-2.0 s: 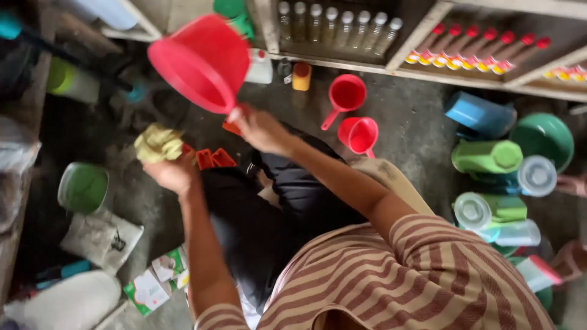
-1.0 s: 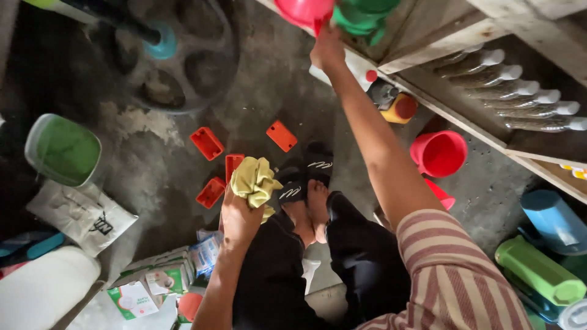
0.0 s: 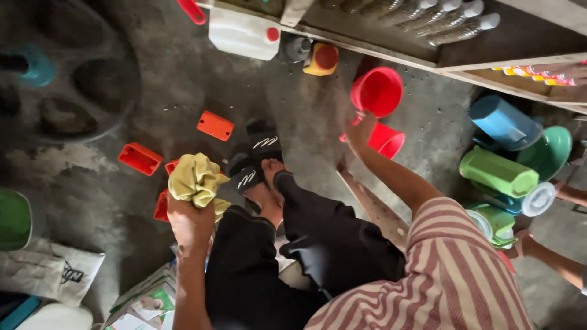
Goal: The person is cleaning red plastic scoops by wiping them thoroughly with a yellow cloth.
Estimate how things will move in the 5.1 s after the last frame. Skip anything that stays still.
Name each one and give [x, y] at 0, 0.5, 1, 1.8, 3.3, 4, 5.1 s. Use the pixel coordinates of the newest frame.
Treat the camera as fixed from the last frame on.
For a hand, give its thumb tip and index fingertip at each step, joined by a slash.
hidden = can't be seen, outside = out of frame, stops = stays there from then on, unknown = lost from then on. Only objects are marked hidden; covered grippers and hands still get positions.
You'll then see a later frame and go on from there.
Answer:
yellow cloth: [196, 179] [208, 181] [204, 186] [247, 259] outside outside outside
red plastic scoop: [377, 92] [381, 102] [351, 106] [153, 228] [244, 280] [174, 234] outside
left hand: [210, 185]/[182, 174] [224, 185]/[199, 175] [219, 186]/[191, 177] [226, 274]/[222, 276] outside outside outside
right hand: [342, 118]/[354, 113] [357, 142]/[366, 133] [355, 153]/[359, 132] [259, 284]/[264, 281] outside [272, 287]/[265, 276] outside

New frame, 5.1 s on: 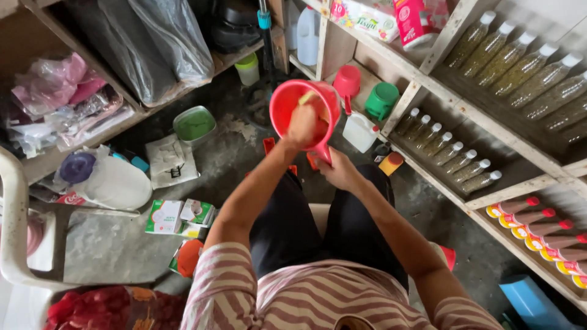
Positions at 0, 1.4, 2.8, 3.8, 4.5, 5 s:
yellow cloth: [315, 103] [306, 82] [256, 76] [311, 86] [292, 68] [280, 59]
red plastic scoop: [305, 113] [323, 94] [331, 95] [325, 116] [310, 108] [301, 103]
left hand: [320, 119]/[322, 114] [293, 89]/[291, 92] [264, 96]/[261, 88] [314, 108]/[310, 94] [297, 83]/[286, 82] [281, 73]/[282, 69]
right hand: [313, 158]/[317, 159] [326, 138]/[333, 138] [334, 139]/[335, 139] [340, 128]/[338, 134] [336, 131]/[327, 136] [340, 136]/[323, 139]

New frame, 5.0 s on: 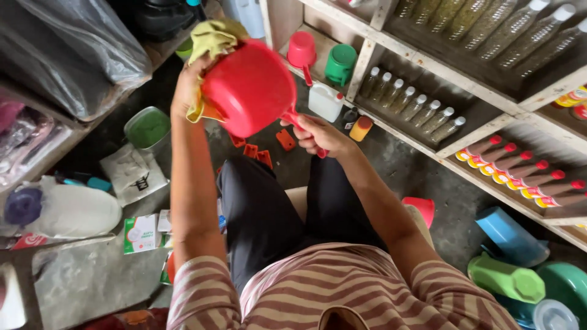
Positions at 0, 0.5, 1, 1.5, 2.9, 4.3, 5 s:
yellow cloth: [214, 41] [285, 80] [253, 58] [308, 82] [278, 102] [258, 132] [267, 131]
red plastic scoop: [249, 87] [288, 46] [282, 90] [261, 81] [287, 67] [295, 43] [306, 47]
left hand: [219, 58]/[220, 52] [299, 105]/[301, 92] [271, 74]/[252, 57] [307, 89]/[310, 83] [290, 119]/[282, 108] [253, 141]/[253, 135] [262, 139]/[259, 133]
right hand: [299, 116]/[282, 122] [303, 102]/[303, 113] [297, 115]/[290, 128] [297, 120]/[302, 128] [282, 98]/[275, 103] [306, 57]/[309, 45] [309, 111]/[306, 110]

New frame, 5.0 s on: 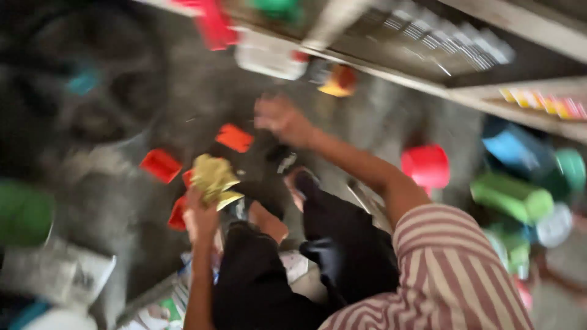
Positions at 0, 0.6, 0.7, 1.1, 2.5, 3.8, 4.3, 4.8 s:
yellow cloth: [215, 179] [248, 168] [241, 157] [236, 68] [181, 146] [208, 277] [51, 291] [178, 303]
red plastic scoop: [200, 6] [200, 6] [200, 6] [202, 0] [180, 75] [252, 328] outside outside
left hand: [217, 199]/[205, 188] [237, 151]/[237, 156] [230, 125]/[225, 145] [221, 45]/[209, 44] [159, 134]/[157, 111] [184, 251]/[180, 254] outside [202, 297]/[171, 301]
right hand: [266, 128]/[257, 122] [373, 180]/[365, 175] [356, 166]/[349, 162] [302, 142]/[296, 142] [209, 51]/[202, 17] [234, 172]/[265, 179] [251, 191]/[289, 198] [222, 225]/[259, 222]

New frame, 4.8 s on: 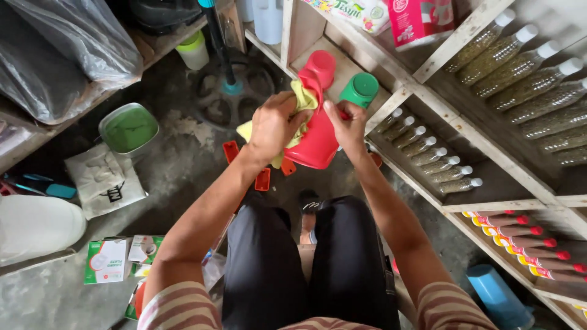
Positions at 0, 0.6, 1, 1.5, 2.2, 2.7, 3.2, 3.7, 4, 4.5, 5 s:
yellow cloth: [297, 112] [274, 130] [190, 98] [278, 121] [252, 135] [230, 114] [259, 127] [180, 107] [283, 107] [304, 105] [287, 102]
red plastic scoop: [315, 138] [311, 135] [302, 119] [306, 130] [309, 130] [309, 133] [309, 123] [318, 113] [313, 123] [316, 129] [313, 132]
left hand: [307, 114]/[295, 111] [297, 110]/[293, 99] [241, 75]/[233, 61] [297, 102]/[308, 90] [291, 90]/[287, 92] [289, 94]/[297, 97] [278, 89]/[280, 86] [245, 88]/[252, 74] [297, 97]/[294, 101] [302, 98]/[295, 88] [305, 120]/[306, 101]
right hand: [326, 101]/[333, 116] [323, 103]/[335, 121] [331, 96]/[344, 117] [335, 92]/[345, 113] [337, 101]/[346, 124] [331, 106]/[346, 128] [340, 94]/[348, 113] [334, 88]/[350, 109] [323, 90]/[333, 108] [323, 95]/[330, 111] [333, 97]/[329, 102]

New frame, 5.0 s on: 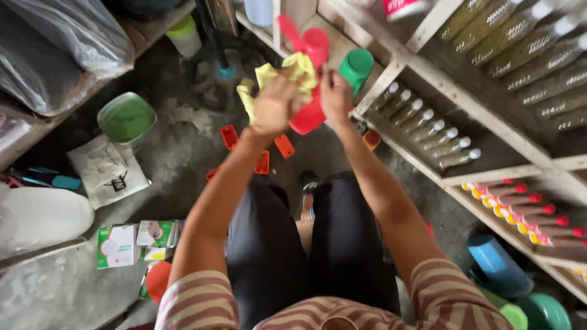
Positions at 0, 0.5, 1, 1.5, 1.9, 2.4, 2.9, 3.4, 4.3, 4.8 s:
yellow cloth: [280, 78] [291, 108] [292, 148] [268, 163] [270, 160] [277, 161] [295, 114] [314, 103] [179, 189] [173, 205]
red plastic scoop: [308, 108] [315, 144] [313, 145] [278, 117] [281, 118] [268, 102] [265, 54] [304, 70] [309, 88] [309, 88]
red plastic scoop: [429, 229] [429, 229] [429, 229] [433, 231] [413, 222] [372, 173] [369, 169] [368, 168] [368, 169] [356, 157]
left hand: [299, 95]/[299, 75] [308, 118]/[308, 111] [294, 141]/[290, 134] [273, 143]/[261, 144] [275, 140]/[265, 139] [275, 136]/[269, 139] [290, 89]/[285, 85] [314, 73]/[307, 80] [178, 161]/[167, 174] [159, 181]/[157, 192]
right hand: [326, 70]/[322, 76] [315, 119]/[311, 119] [369, 144]/[370, 140] [430, 249]/[444, 250] [391, 229]/[389, 222] [351, 193]/[349, 188] [349, 194]/[351, 179] [382, 207]/[389, 188] [376, 210]/[378, 201] [363, 193]/[362, 191]

